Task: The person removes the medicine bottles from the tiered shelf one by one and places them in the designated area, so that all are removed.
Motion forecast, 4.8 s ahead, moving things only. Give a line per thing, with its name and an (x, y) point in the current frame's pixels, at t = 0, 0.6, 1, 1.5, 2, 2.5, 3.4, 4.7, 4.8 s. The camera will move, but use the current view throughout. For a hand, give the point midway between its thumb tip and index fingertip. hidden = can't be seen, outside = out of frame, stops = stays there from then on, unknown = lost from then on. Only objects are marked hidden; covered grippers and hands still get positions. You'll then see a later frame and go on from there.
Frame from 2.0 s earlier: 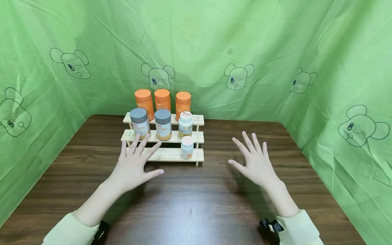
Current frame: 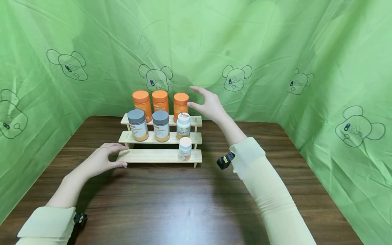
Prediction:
small orange bottle: (181, 105) (181, 105) (181, 105) (182, 105) (190, 102) (201, 102) (217, 109) (216, 125) (215, 126)
right hand: (188, 94) (179, 96) (177, 97) (179, 96) (188, 91) (200, 90) (220, 99) (220, 119) (219, 120)

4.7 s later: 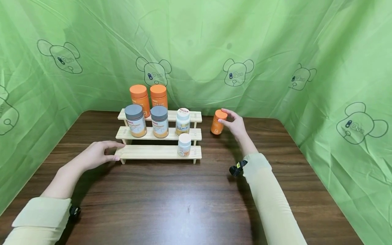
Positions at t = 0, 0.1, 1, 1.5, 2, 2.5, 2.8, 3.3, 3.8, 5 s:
large orange bottle: (159, 97) (159, 97) (159, 97) (159, 97) (159, 97) (159, 97) (159, 97) (159, 97) (159, 98) (169, 92)
right hand: (220, 115) (219, 116) (223, 110) (214, 92) (202, 80) (184, 77) (172, 80) (160, 86) (156, 91) (167, 80)

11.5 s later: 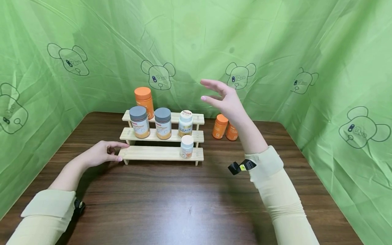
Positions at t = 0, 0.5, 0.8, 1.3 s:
right hand: (200, 88) (182, 84) (170, 86) (154, 89)

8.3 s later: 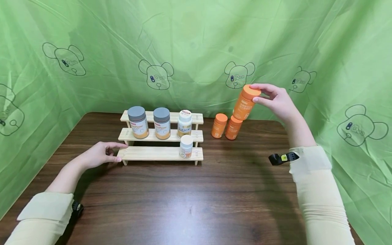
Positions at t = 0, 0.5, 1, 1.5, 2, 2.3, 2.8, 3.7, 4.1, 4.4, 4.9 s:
large orange bottle: (246, 103) (256, 109) (260, 117) (259, 123) (255, 126) (252, 128) (249, 129) stops
right hand: (252, 92) (262, 101) (266, 110) (265, 116) (260, 121) (257, 121) (253, 122) (256, 117) (256, 113) (254, 109) (247, 104)

